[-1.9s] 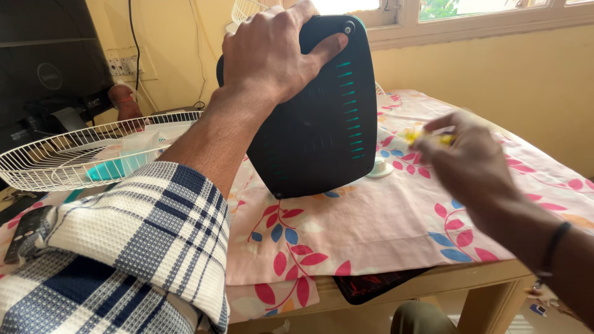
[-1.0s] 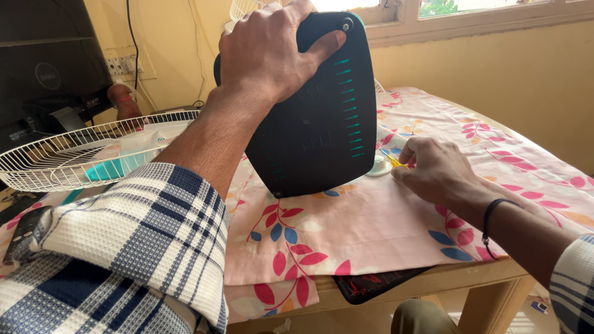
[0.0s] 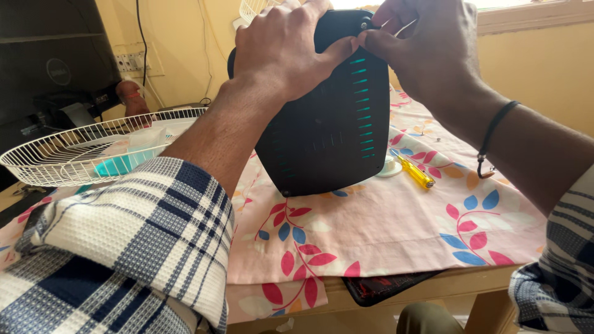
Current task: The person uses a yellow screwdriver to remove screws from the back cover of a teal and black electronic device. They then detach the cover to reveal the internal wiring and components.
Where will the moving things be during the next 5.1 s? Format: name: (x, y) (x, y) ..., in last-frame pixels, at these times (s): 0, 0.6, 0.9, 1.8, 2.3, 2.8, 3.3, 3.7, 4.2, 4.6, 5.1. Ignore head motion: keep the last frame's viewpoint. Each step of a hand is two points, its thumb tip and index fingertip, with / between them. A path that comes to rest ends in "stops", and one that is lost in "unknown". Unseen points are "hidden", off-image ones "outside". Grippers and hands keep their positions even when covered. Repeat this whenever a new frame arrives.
yellow screwdriver: (414, 171) (414, 171) (414, 171) (414, 171) (415, 170) (425, 144) (430, 46) (431, 41) (431, 33) (424, 36) (417, 44)
left hand: (356, 46)/(324, 5) (351, 31)/(325, 9) (354, 34)/(327, 4) (354, 42)/(325, 8) (361, 36)/(325, 7) (357, 51)/(327, 8) (354, 41)/(321, 11) stops
right hand: (367, 36)/(382, 28) (373, 37)/(380, 38) (374, 27)/(378, 35) (382, 33)/(389, 30) (415, 169)/(432, 169) (422, 145)/(429, 142) (440, 36)/(430, 43) (445, 34)/(434, 38) (442, 15)/(435, 30) (425, 38)/(424, 33) (430, 54)/(411, 43)

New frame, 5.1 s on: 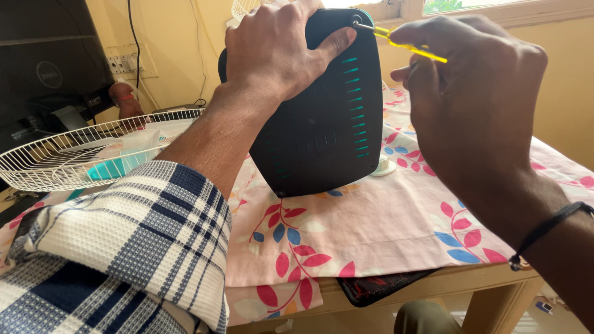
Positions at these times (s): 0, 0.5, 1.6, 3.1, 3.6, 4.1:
right hand: (421, 54)/(402, 43) (401, 58)/(397, 43) (409, 52)/(408, 38) (425, 67)/(415, 47) (372, 43)/(388, 37) (402, 40)/(412, 31)

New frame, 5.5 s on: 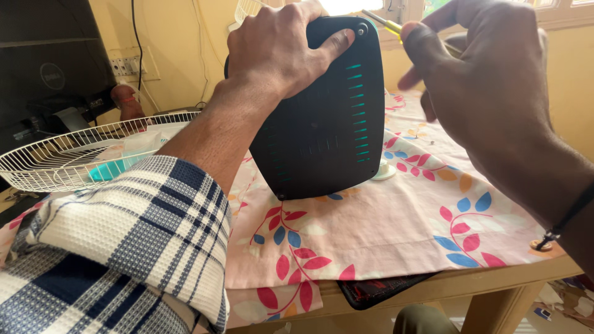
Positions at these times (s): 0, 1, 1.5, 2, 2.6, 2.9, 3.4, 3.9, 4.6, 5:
yellow screwdriver: (408, 35) (409, 44) (410, 43) (396, 50) (395, 54) (398, 53) (406, 45) (403, 49) (404, 38) (398, 40)
left hand: (346, 42)/(319, 23) (348, 39)/(321, 21) (346, 40)/(321, 22) (348, 40)/(323, 21) (348, 42)/(321, 20) (347, 42)/(321, 22) (350, 43)/(324, 16) (354, 47)/(320, 19) (358, 51)/(321, 19) (360, 50)/(316, 24)
right hand: (410, 38)/(417, 44) (413, 40)/(419, 46) (418, 38)/(422, 44) (398, 58)/(405, 50) (392, 61)/(396, 42) (407, 54)/(410, 39) (401, 57)/(407, 44) (407, 63)/(393, 46) (401, 50)/(405, 25) (403, 54)/(388, 40)

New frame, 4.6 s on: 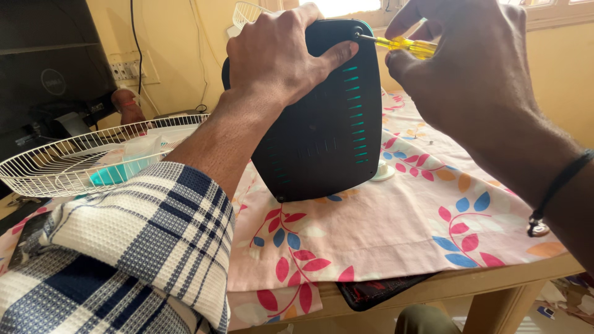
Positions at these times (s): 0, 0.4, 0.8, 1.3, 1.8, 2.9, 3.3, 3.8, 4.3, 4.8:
yellow screwdriver: (401, 45) (395, 47) (451, 39) (428, 166) (434, 177) stops
small black rubber foot: (357, 32) (357, 32) (357, 32) (357, 32) (357, 32) hidden hidden (369, 40) (382, 51) (360, 63)
left hand: (356, 55)/(320, 24) (359, 54)/(315, 29) (359, 54)/(313, 33) (361, 52)/(312, 25) (360, 51)/(316, 27) (360, 64)/(317, 21) (359, 66)/(322, 29) (352, 68)/(315, 27) (335, 79)/(312, 11) (327, 81)/(329, 42)
right hand: (398, 54)/(402, 30) (400, 58)/(386, 44) (444, 59)/(458, 25) (427, 175)/(431, 165) (373, 20)/(385, 20) (368, 42)/(371, 31) (377, 40)/(373, 32) (363, 47)/(367, 46) (392, 53)/(387, 49) (373, 53)/(367, 55)

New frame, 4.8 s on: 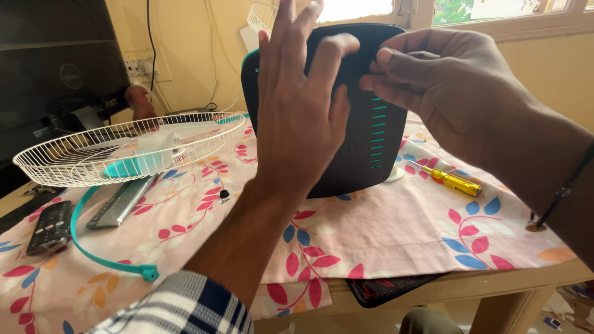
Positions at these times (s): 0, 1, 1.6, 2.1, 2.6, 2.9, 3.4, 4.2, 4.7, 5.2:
small silver screw: hidden hidden (321, 98) (321, 95) (319, 99) (322, 106) (282, 152) (235, 209) stops
small black rubber foot: (376, 63) (333, 84) (327, 95) (325, 92) (322, 97) (324, 101) (277, 119) (265, 146) (237, 180) (216, 204)
left hand: (342, 81)/(347, 43) (338, 104)/(335, 79) (329, 104)/(321, 87) (328, 102)/(320, 89) (325, 105)/(318, 92) (325, 112)/(318, 107) (258, 143)/(256, 142) (228, 181)/(225, 170) (259, 158)/(258, 158) (216, 212)/(205, 187)
right hand: (388, 54)/(382, 56) (346, 80)/(341, 85) (348, 89)/(337, 95) (339, 90)/(330, 97) (332, 97)/(325, 102) (335, 98)/(332, 100) (285, 124)/(277, 118) (270, 156)/(264, 141) (279, 154)/(278, 124) (305, 140)/(304, 118)

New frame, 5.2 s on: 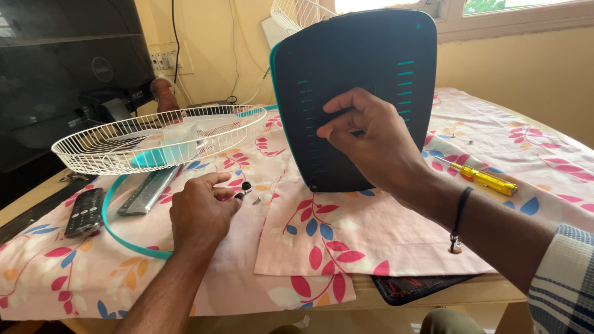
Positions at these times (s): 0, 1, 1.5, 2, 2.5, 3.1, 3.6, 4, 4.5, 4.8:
black and teal fan base: (355, 101) (358, 101) (357, 101) (345, 61) (353, 46) (354, 24) (355, 11) (354, 14) stops
yellow screwdriver: (478, 176) (478, 176) (472, 174) (469, 172) (516, 114) (377, 139) (372, 112) (363, 119) (364, 120) (359, 119)
left hand: (238, 204)/(228, 179) (322, 150)/(317, 150) (327, 145)/(326, 139) (311, 111)/(324, 119) (314, 100)/(327, 113) (315, 79)/(330, 96) (317, 63)/(329, 87) (317, 67)/(328, 92) stops
right hand: (331, 134)/(330, 111) (349, 148)/(345, 108) (424, 163)/(418, 160) (481, 182)/(483, 173) (514, 133)/(529, 127) (383, 146)/(384, 140) (379, 114)/(379, 110) (370, 121)/(371, 118) (370, 120)/(370, 119) (359, 121)/(364, 118)

